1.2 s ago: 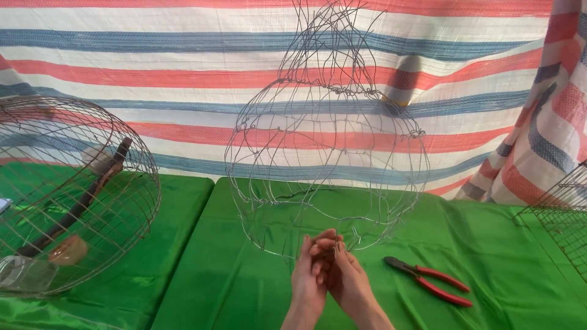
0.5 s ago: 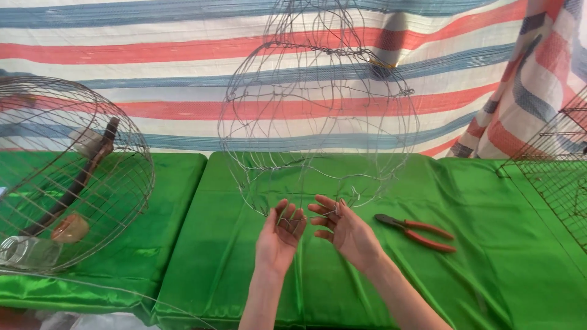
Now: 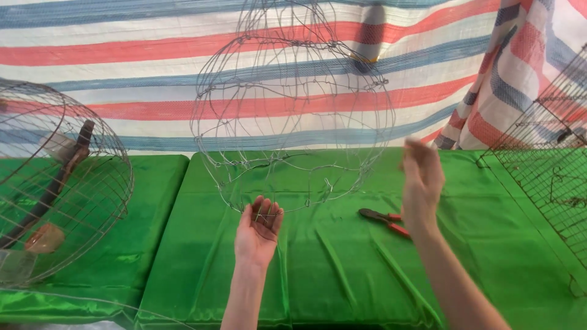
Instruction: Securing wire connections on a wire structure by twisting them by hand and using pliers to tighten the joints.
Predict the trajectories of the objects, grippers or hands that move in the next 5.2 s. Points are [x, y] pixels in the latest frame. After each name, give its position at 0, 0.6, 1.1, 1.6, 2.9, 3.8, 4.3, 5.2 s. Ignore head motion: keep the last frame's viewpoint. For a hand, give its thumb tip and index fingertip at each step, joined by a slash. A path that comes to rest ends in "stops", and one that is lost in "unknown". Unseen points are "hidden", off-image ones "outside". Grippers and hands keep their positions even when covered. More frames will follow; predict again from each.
dome-shaped silver wire cage frame: [293, 112] [304, 123] [312, 137] [299, 120] [270, 125] [271, 126] [229, 118] [302, 135]
left hand: [248, 208]/[259, 200] [276, 230]/[290, 225] [306, 255]/[309, 243] [298, 241]/[302, 229] [292, 232]/[285, 227] [203, 183]/[202, 171] [154, 181]/[152, 165] [188, 220]/[168, 208]
right hand: [408, 156]/[406, 141] [363, 94]/[361, 97] [388, 84]/[380, 88] [397, 55]/[394, 57] [299, 102]/[303, 65] [318, 91]/[302, 58] [305, 80]/[300, 45] [354, 82]/[344, 58]

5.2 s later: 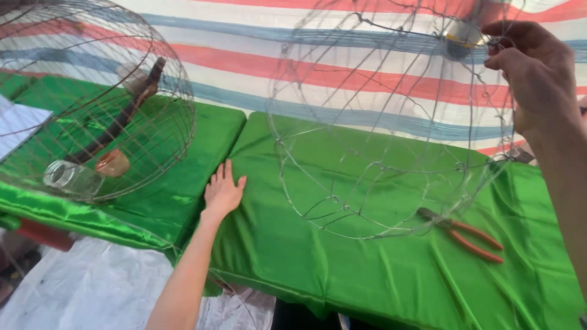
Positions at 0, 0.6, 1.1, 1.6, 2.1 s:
dome-shaped silver wire cage frame: [393, 115] [366, 134] [367, 132] stops
red-handled pliers: [459, 231] [459, 231] [459, 231] [459, 231] [483, 215]
left hand: [244, 176]/[226, 161] [267, 177]/[251, 157] [245, 131]/[237, 123] [378, 103]/[347, 68] [384, 125]/[355, 76]
right hand: [491, 64]/[489, 33] [445, 95]/[443, 64] [515, 154]/[502, 152] [445, 231]/[449, 221] [468, 225]/[477, 213]

